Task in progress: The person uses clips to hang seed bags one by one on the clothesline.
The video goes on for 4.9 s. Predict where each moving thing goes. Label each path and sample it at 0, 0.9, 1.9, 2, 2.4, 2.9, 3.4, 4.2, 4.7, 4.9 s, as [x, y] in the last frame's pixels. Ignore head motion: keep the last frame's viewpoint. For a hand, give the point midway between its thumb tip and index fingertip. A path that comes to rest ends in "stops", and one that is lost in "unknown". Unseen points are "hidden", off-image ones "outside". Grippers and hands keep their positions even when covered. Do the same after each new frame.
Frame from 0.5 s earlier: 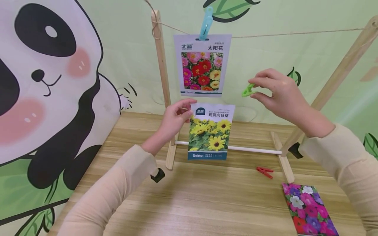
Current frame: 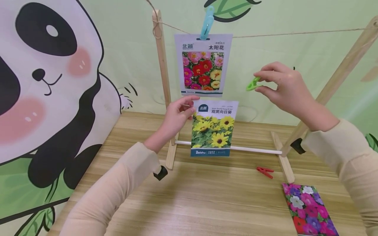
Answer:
yellow sunflower seed bag: [213, 129] [217, 126] [222, 121] [223, 121] [225, 119] [229, 117] [232, 114] [236, 110] [238, 108] [239, 107]
green clothes clip: [253, 84] [257, 79] [262, 72] [262, 71] [263, 69] [262, 64] [265, 57] [267, 50] [269, 46] [270, 44]
left hand: [194, 105] [197, 103] [202, 97] [203, 97] [205, 95] [208, 92] [211, 90] [214, 85] [216, 83] [217, 82]
right hand: [248, 86] [252, 81] [257, 74] [258, 74] [258, 72] [257, 67] [260, 60] [262, 53] [264, 49] [265, 47]

